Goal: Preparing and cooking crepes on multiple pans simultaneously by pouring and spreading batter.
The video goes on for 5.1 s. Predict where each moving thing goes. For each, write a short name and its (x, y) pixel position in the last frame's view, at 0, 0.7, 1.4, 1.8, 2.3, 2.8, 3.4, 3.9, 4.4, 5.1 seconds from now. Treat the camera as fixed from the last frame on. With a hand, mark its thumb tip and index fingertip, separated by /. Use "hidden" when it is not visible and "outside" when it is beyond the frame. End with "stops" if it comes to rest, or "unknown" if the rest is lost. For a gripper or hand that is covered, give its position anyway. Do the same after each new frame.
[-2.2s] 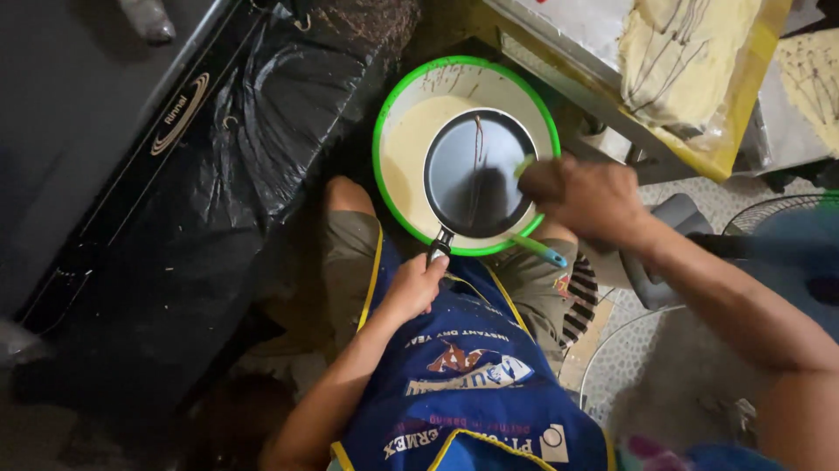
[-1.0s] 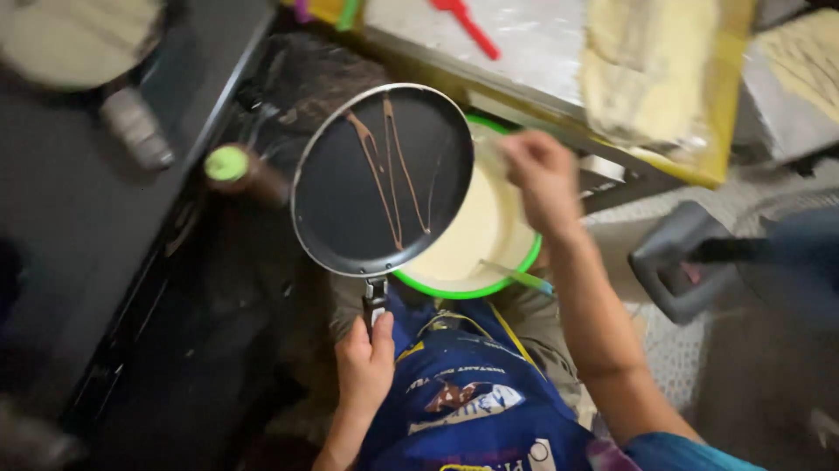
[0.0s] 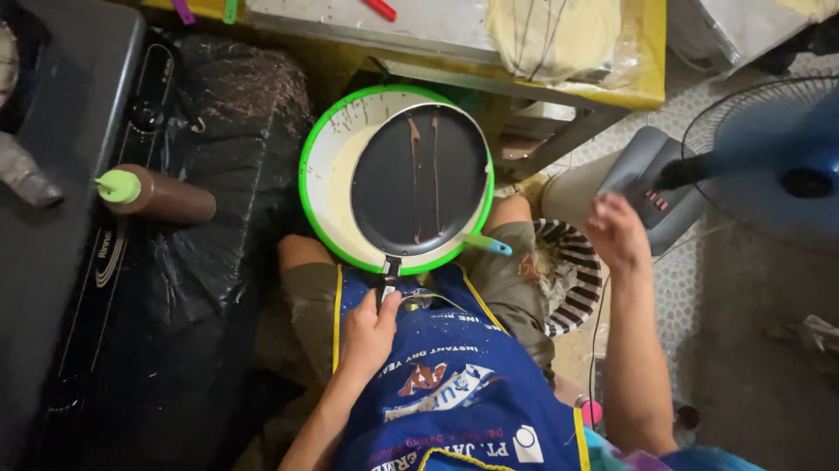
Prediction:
green frying pan with black handle: (419, 179) (344, 183) (346, 185) (370, 179) (341, 167) (388, 149) (411, 174) (414, 169) (380, 162) (381, 166)
ladle with green and blue handle: (477, 241) (477, 241) (478, 198) (425, 193) (400, 152) (418, 184) (472, 160) (455, 173) (441, 199) (458, 230)
left hand: (394, 291)/(388, 308) (344, 282)/(347, 298) (324, 256)/(319, 273) (346, 241)/(351, 261) (333, 243)/(342, 261) (379, 226)/(388, 244) (384, 258)/(386, 276) (387, 257)/(391, 276) (365, 249)/(371, 268) (325, 250)/(310, 265)
right hand: (584, 207)/(593, 201) (560, 240)/(564, 214) (529, 207)/(532, 196) (496, 216)/(483, 192) (479, 187)/(459, 160) (490, 217)/(474, 195) (516, 211)/(513, 185) (517, 219)/(506, 192) (502, 233)/(489, 211) (482, 236)/(483, 239)

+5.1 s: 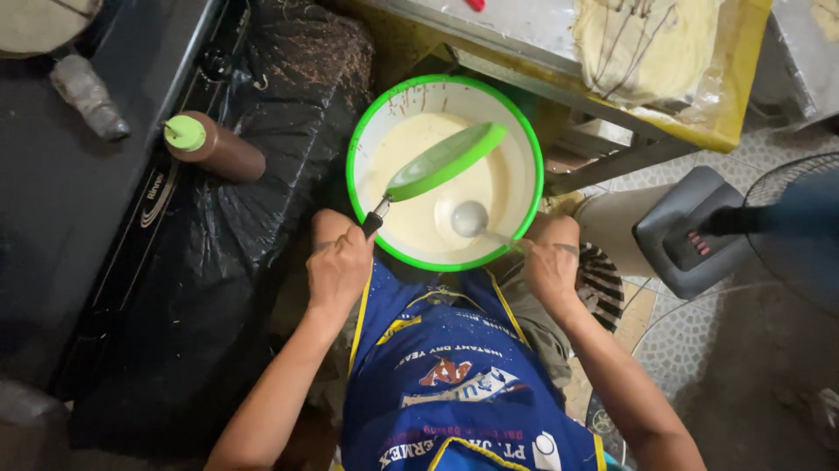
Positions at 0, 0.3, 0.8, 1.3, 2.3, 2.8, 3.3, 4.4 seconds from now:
green frying pan with black handle: (446, 161) (425, 147) (425, 170) (396, 181) outside hidden hidden (64, 22)
dark frying pan with wrapped handle: (42, 20) (42, 20) (42, 20) outside outside outside outside (159, 251)
chocolate squeeze bottle with green cap: (218, 148) (218, 148) (218, 148) (218, 148) (218, 148) (218, 148) (218, 148) (258, 111)
ladle with green and blue handle: (498, 237) (501, 240) (513, 246) stops
crepe with chocolate lines: (39, 18) (39, 18) (39, 18) outside outside hidden hidden (632, 19)
left hand: (373, 234)/(355, 246) (375, 228)/(363, 240) (431, 239)/(435, 265) (407, 244)/(406, 283) (94, 64)/(125, 85) unknown
right hand: (523, 248)/(522, 250) (521, 254)/(513, 236) (143, 67)/(204, 98) (73, 108)/(149, 112) (492, 118)/(457, 111) (653, 113)/(694, 77) (682, 69)/(695, 29) (245, 145)/(258, 116)

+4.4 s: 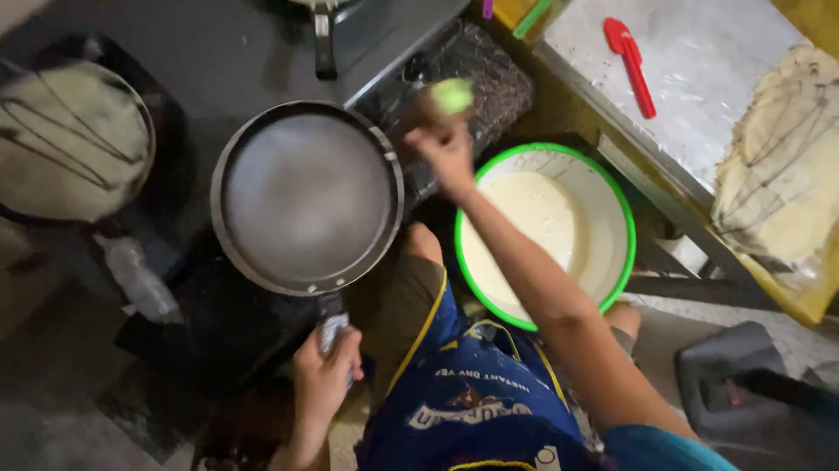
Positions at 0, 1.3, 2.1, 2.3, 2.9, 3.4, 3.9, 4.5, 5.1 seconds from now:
dark frying pan with wrapped handle: (308, 198) (500, 183) (540, 212) (588, 235) (553, 229) (556, 229) (544, 197) (573, 185) (613, 252)
chocolate squeeze bottle with green cap: (443, 115) (635, 205) (418, 136) stops
ladle with green and blue handle: (586, 321) (586, 321) (586, 321) (586, 321) (569, 309) (638, 305) (625, 253) (635, 267) (649, 264)
left hand: (357, 335)/(353, 341) (467, 308)/(451, 317) (477, 336)/(465, 344) (506, 341)/(491, 346) (485, 298)/(456, 302) (479, 276)/(453, 269) (494, 248)/(480, 268) (527, 268)/(524, 285) (533, 304)/(515, 309)
right hand: (416, 138)/(435, 118) (602, 203)/(640, 179) (771, 233)/(764, 255) (673, 368)/(680, 375) (580, 326)/(588, 318) (678, 346)/(687, 335) (667, 317)/(676, 289) (676, 333)/(682, 307) (669, 327)/(684, 309)

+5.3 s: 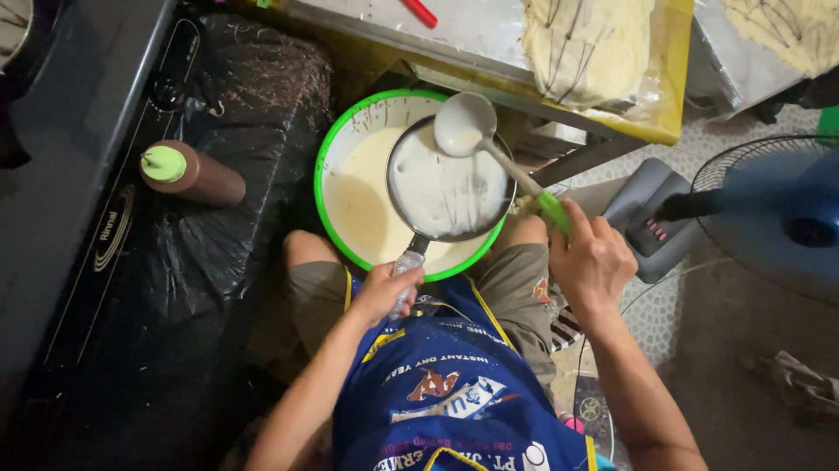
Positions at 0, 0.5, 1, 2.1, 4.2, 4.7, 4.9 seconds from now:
dark frying pan with wrapped handle: (451, 178) (457, 175) (402, 181) (375, 209) hidden outside outside
dark frying pan with wrapped handle: hidden hidden hidden outside outside (151, 118) (70, 262)
ladle with green and blue handle: (511, 167) (469, 188) (484, 228) hidden (493, 252) stops
left hand: (422, 270)/(417, 281) (427, 269)/(425, 283) (346, 270)/(322, 270) (340, 292)/(344, 272) (244, 313)/(237, 326) (352, 263)/(336, 256) (242, 372)/(247, 369)
right hand: (556, 228)/(564, 204) (526, 231)/(526, 207) (514, 244)/(521, 244) (48, 418)/(95, 396) (644, 65)/(654, 13) (343, 224)/(313, 231) (261, 228)/(281, 206)

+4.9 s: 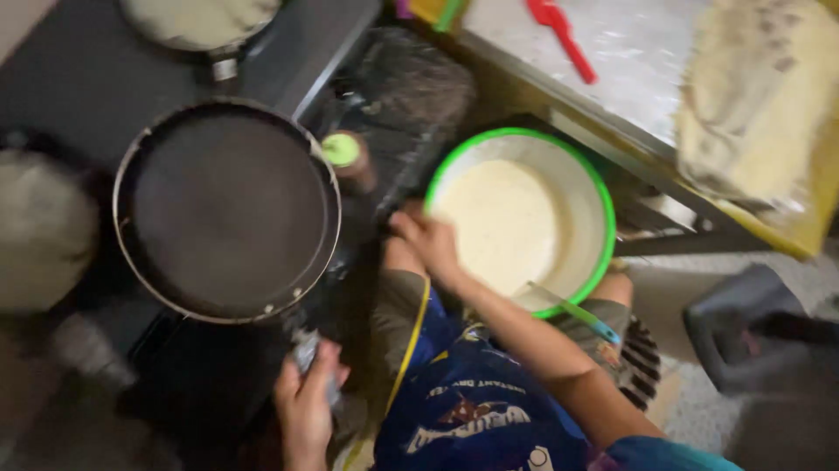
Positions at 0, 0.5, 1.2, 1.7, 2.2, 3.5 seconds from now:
dark frying pan with wrapped handle: (227, 211) (350, 233) (532, 248) (120, 197) (343, 157) (456, 205)
chocolate squeeze bottle with green cap: (350, 161) (458, 162) (626, 305) (375, 147) hidden (357, 145)
red spatula: (561, 34) (561, 34) (561, 34) (561, 34) (575, 38) (614, 130)
left hand: (331, 352)/(333, 349) (374, 353)/(372, 369) (492, 335)/(480, 353) (298, 305)/(309, 311) (399, 286)/(397, 291) (453, 331)/(441, 339)
right hand: (385, 229)/(404, 213) (436, 176)/(469, 134) (596, 318)/(613, 268) (366, 179)/(382, 134) (563, 67)/(583, 29) (612, 173)/(614, 135)

